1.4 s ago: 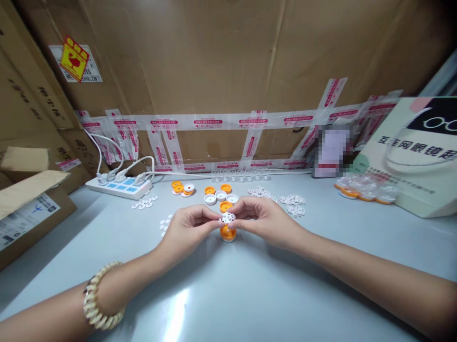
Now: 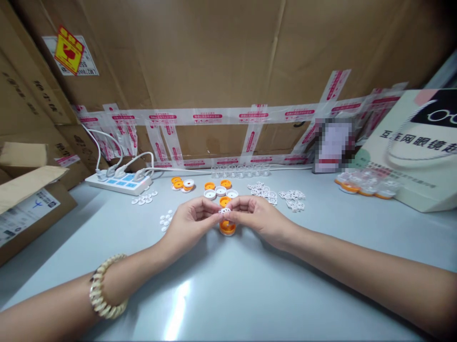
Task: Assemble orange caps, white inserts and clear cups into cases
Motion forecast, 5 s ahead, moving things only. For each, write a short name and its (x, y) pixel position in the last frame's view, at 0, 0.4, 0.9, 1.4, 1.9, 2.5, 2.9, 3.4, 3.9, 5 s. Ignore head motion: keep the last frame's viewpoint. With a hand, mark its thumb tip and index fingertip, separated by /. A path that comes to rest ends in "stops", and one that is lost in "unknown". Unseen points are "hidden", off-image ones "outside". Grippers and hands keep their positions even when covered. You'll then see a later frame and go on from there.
white lattice insert: (225, 213) (224, 211) (226, 208) (220, 203) (221, 205) (227, 212) (226, 213) (228, 211) (229, 214) (232, 217)
white lattice basket piece: hidden hidden hidden hidden (260, 201) (235, 204) (234, 207) (231, 208) (232, 212) (234, 216)
left hand: (226, 214)/(220, 214) (217, 216)/(223, 215) (223, 216)/(223, 209) (215, 207)/(212, 207) (217, 209)/(215, 208) (221, 215)/(222, 215) (224, 217)/(225, 217) (223, 216)/(223, 216) (221, 218)/(220, 221) (220, 221)/(228, 225)
right hand: (220, 220)/(225, 213) (227, 212)/(225, 214) (225, 214)/(219, 206) (260, 187)/(263, 188) (262, 204)/(265, 203) (236, 205)/(230, 199) (230, 214)/(225, 205) (229, 215)/(226, 206) (228, 220)/(226, 211) (225, 226)/(230, 218)

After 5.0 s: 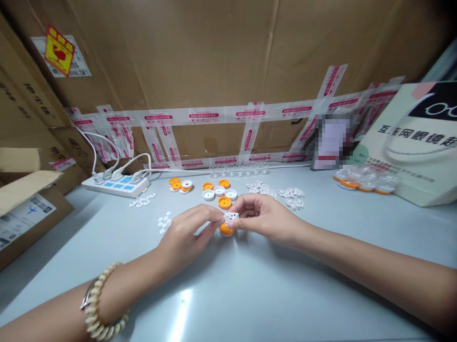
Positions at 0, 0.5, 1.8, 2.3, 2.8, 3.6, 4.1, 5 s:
white lattice insert: (231, 219) (232, 206) (233, 210) (232, 212) (232, 211) (233, 210) (231, 212) (233, 204)
orange cap with white base: (226, 230) (226, 230) (234, 223) (234, 224) (234, 222) (233, 221) (232, 224) (231, 219)
clear plastic cup: hidden hidden hidden hidden hidden (281, 150) (235, 199) (233, 203)
left hand: (218, 222)/(226, 226) (230, 242)/(222, 217) (237, 224)/(236, 218) (235, 226)/(236, 223) (238, 224)/(235, 221) (239, 230)/(233, 217) (236, 229)/(232, 207) (237, 220)/(228, 200)
right hand: (223, 228)/(229, 219) (230, 207)/(222, 203) (233, 214)/(231, 210) (234, 217)/(230, 215) (233, 217)/(230, 207) (269, 153)/(276, 142) (234, 210)/(231, 195) (233, 211)/(231, 199)

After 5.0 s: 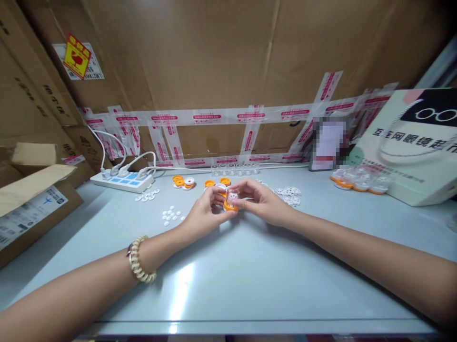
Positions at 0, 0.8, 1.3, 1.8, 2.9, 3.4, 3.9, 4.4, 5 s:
white lattice insert: (233, 198) (234, 191) (235, 189) (240, 195) (237, 194) (242, 198) (233, 193) (240, 201) (230, 190)
clear plastic cup: (233, 196) (234, 190) (236, 188) (241, 193) (238, 192) (243, 197) (235, 193) (241, 201) (230, 189)
left hand: (236, 212)/(229, 194) (240, 207)/(231, 200) (234, 200)/(227, 193) (236, 205)/(233, 200) (236, 202)/(235, 203) (233, 199)/(243, 205) (238, 202)/(240, 199) (238, 209)/(246, 211) (234, 200)/(233, 197)
right hand: (232, 203)/(231, 193) (232, 196)/(239, 190) (234, 190)/(245, 187) (242, 198)/(246, 189) (237, 190)/(237, 196) (244, 204)/(235, 197) (232, 192)/(233, 197) (242, 205)/(231, 205) (240, 193)/(228, 175)

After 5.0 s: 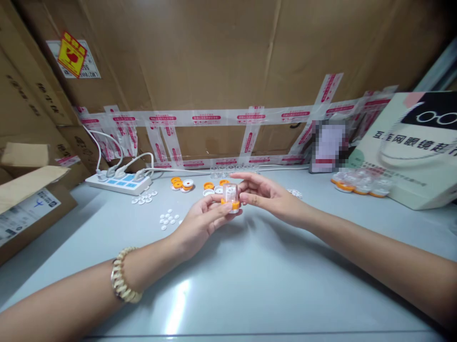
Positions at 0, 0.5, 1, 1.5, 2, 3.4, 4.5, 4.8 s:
orange cap with white base: (231, 205) (235, 208) (235, 210) (232, 219) (236, 219) (230, 202) (334, 182) (336, 185)
clear plastic cup: (231, 193) (235, 195) (235, 197) (241, 212) (245, 209) (229, 188) (338, 173) (340, 175)
left hand: (235, 206)/(233, 201) (237, 209)/(230, 204) (237, 213)/(231, 206) (248, 225)/(237, 217) (246, 223)/(236, 215) (230, 199)/(228, 195) (234, 209)/(230, 203) (237, 215)/(234, 207)
right hand: (240, 197)/(228, 179) (235, 216)/(225, 187) (236, 219)/(226, 191) (232, 208)/(239, 211) (235, 212)/(235, 216) (235, 198)/(231, 181) (317, 185)/(321, 164) (322, 185)/(321, 174)

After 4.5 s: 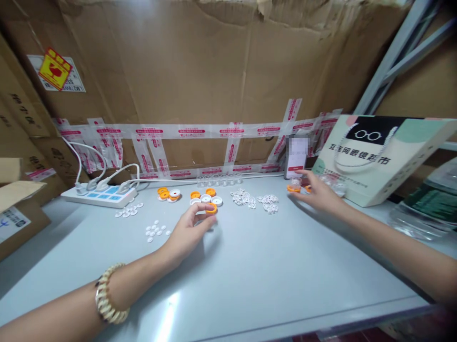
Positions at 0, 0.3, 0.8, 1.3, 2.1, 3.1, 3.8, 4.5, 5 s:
small white gear: hidden hidden hidden hidden (134, 210) (220, 231) (218, 229) stops
orange cap: (164, 195) (164, 195) (164, 195) (164, 195) (164, 195) (164, 195) (164, 195) (164, 195) (213, 214)
left hand: (218, 216)/(215, 211) (221, 222)/(218, 214) (211, 205)/(210, 201) (145, 174)/(144, 173) (139, 205)/(140, 207) (220, 230)/(220, 221) (152, 201)/(153, 200) (165, 198)/(165, 199) (200, 209)/(209, 216)
right hand: (290, 191)/(291, 173) (294, 191)/(293, 181) (297, 184)/(299, 178) (300, 185)/(303, 177) (298, 182)/(300, 170) (227, 209)/(221, 207) (221, 231)/(219, 231) (222, 230)/(219, 230) (227, 208)/(228, 214)

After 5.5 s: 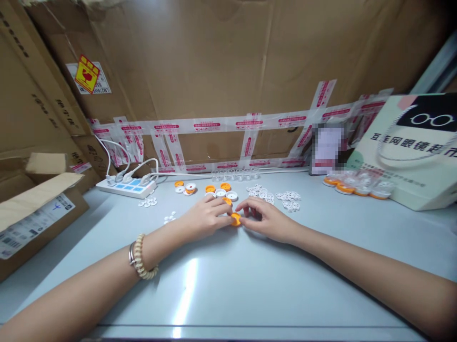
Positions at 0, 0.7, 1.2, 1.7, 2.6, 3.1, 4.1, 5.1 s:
small white gear: hidden hidden hidden (140, 214) (167, 197) (226, 214) (228, 217) (227, 218)
left hand: (230, 218)/(233, 224) (192, 195)/(194, 196) (138, 209)/(142, 211) (145, 218)/(144, 218) (165, 203)/(166, 205) (226, 217)/(227, 220) (227, 221)/(228, 223) (222, 216)/(224, 217)
right hand: (240, 220)/(237, 215) (236, 225)/(231, 217) (232, 231)/(235, 222) (233, 231)/(234, 222) (231, 229)/(232, 220) (230, 225)/(226, 216) (230, 227)/(225, 223) (231, 227)/(226, 218)

